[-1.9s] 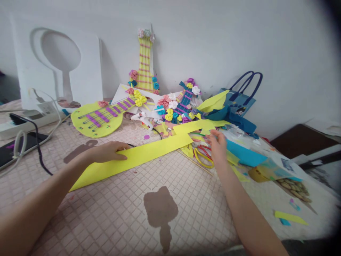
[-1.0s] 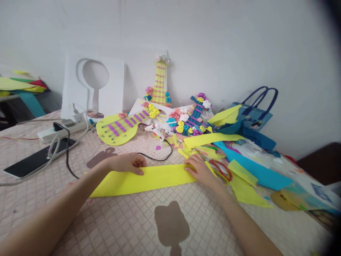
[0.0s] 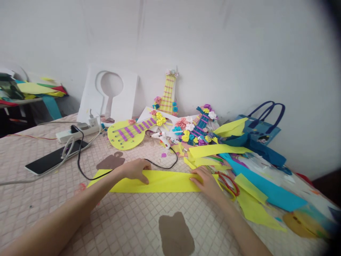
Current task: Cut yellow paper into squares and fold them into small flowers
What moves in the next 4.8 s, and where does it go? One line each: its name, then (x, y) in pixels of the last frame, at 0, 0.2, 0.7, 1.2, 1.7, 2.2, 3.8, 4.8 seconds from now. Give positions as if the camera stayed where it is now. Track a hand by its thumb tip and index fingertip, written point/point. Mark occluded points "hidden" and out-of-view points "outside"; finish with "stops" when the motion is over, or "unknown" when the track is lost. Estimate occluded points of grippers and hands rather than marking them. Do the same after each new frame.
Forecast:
large folded yellow paper sheet: (156, 181) (156, 182) (158, 182) (157, 182) (157, 182) (158, 182) (161, 195) (158, 195)
black glue gun cord: (145, 160) (135, 162) stops
left hand: (148, 183)/(148, 174) (151, 181)/(153, 170) (155, 189)/(156, 179) (155, 190)/(159, 176) (155, 189)/(158, 177) (155, 189)/(156, 179) (158, 192)/(164, 182) (158, 188)/(163, 176)
right hand: (193, 178)/(191, 176) (193, 178)/(190, 174) (193, 179)/(189, 174) (192, 179)/(189, 175) (192, 179)/(189, 174) (190, 182)/(188, 174) (209, 175)/(209, 176) unknown

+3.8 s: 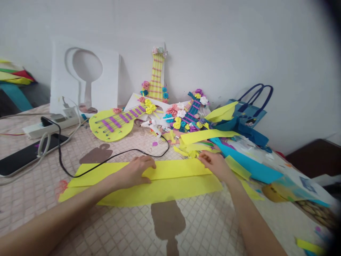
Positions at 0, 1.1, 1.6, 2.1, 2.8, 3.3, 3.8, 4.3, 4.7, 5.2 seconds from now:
large folded yellow paper sheet: (152, 183) (149, 184) (148, 183) (146, 188) (144, 184) (141, 187) (144, 188) (144, 184) (138, 185) (135, 172)
red and yellow handled scissors: hidden hidden (211, 159) (213, 154) (211, 151) (229, 149) (190, 158) (199, 155) (203, 152) (209, 152)
left hand: (149, 181)/(155, 171) (148, 177)/(154, 164) (148, 175)/(154, 166) (145, 183)/(160, 169) (145, 175)/(154, 169) (147, 181)/(154, 171) (141, 181)/(155, 173) (140, 173)/(146, 173) (142, 161)/(140, 166) (135, 143)/(139, 142)

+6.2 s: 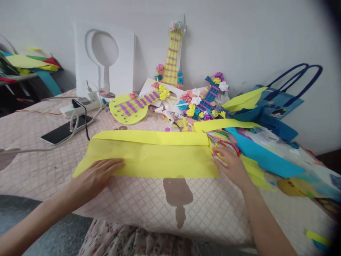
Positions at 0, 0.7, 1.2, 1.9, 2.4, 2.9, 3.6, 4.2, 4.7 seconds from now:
left hand: (108, 175)/(123, 166) (90, 168)/(96, 162) (95, 182)/(101, 167) (131, 187)/(140, 175) (129, 183)/(137, 177) (128, 183)/(137, 176) (128, 183)/(136, 176) (121, 193)/(130, 185) (91, 185)/(105, 171)
right hand: (215, 158)/(213, 150) (211, 175)/(206, 170) (215, 177)/(210, 176) (196, 151)/(191, 143) (192, 149)/(187, 145) (192, 125)/(189, 126) (189, 165)/(181, 154) (220, 172)/(215, 164) (219, 183)/(209, 171)

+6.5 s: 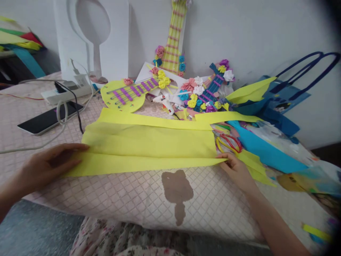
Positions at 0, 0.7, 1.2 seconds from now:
left hand: (82, 159)/(86, 148) (84, 152)/(83, 143) (82, 146)/(75, 134)
right hand: (220, 162)/(217, 158) (216, 154)/(217, 149) (224, 154)/(228, 147)

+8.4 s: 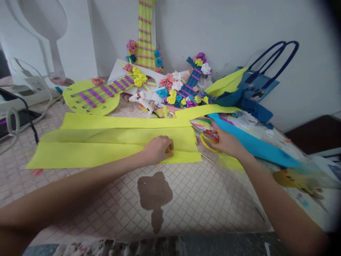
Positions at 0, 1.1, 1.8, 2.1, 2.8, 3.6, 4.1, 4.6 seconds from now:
large folded yellow paper sheet: (120, 142) (119, 142) (124, 141) (127, 138) stops
red and yellow handled scissors: (210, 138) (232, 168) (226, 168) (226, 167) (229, 168) stops
left hand: (170, 154)/(171, 150) (173, 149)/(170, 150) (190, 161)/(202, 165) (188, 164)/(202, 160) (204, 152)/(203, 153) (203, 115)/(201, 117) (165, 116)/(168, 118) (195, 165)/(205, 165)
right hand: (209, 142)/(210, 130) (231, 175)/(230, 163) (226, 177)/(223, 164) (227, 176)/(224, 163) (230, 177)/(227, 165) stops

